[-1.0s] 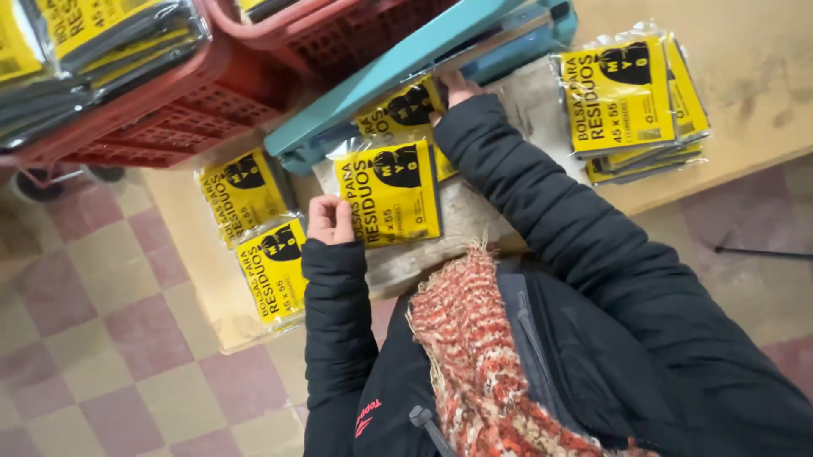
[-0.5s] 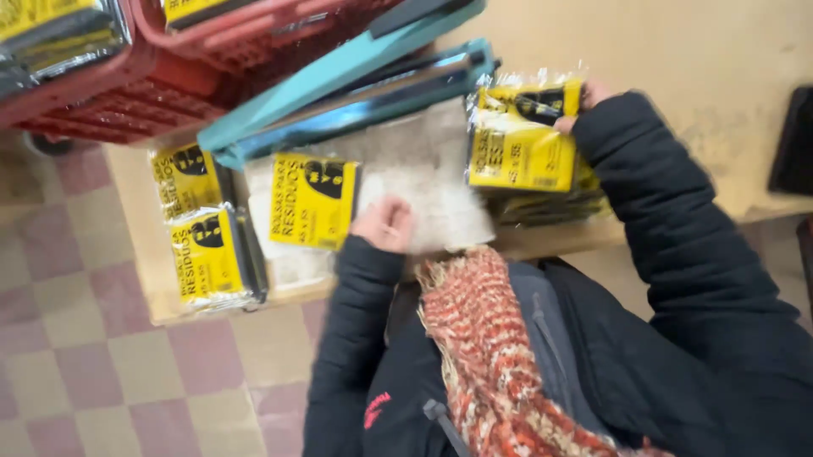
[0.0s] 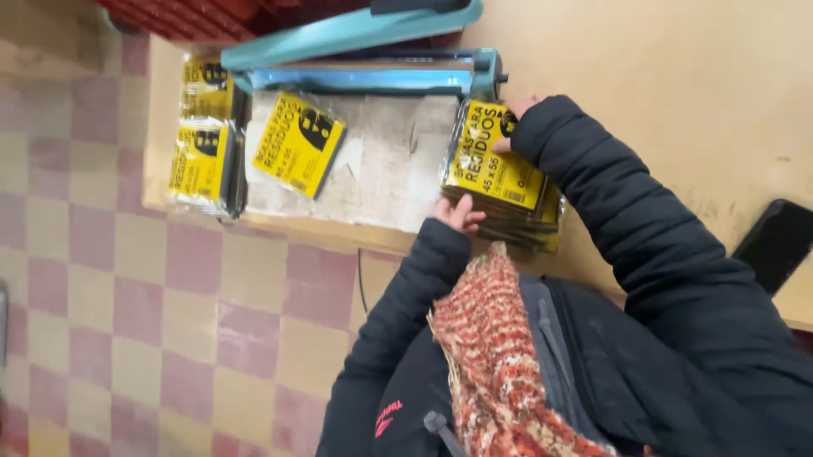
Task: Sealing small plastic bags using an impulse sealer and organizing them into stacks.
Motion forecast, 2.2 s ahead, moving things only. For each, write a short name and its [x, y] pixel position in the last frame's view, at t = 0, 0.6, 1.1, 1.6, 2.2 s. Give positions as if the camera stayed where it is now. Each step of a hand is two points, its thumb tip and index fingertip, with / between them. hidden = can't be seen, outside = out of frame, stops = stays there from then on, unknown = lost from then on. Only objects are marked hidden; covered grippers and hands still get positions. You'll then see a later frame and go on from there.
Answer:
bunch of yellow trash bag packets: [500, 165] [626, 177] [608, 143] [524, 159] [506, 144]
left hand: [468, 197]/[468, 193] [627, 170]/[619, 135] [600, 151]/[601, 86] [480, 201]/[473, 168] [492, 228]/[482, 201]
right hand: [495, 149]/[507, 120] [614, 145]/[585, 135] [613, 122]/[574, 125] [539, 150]/[533, 130] [496, 114]/[495, 101]

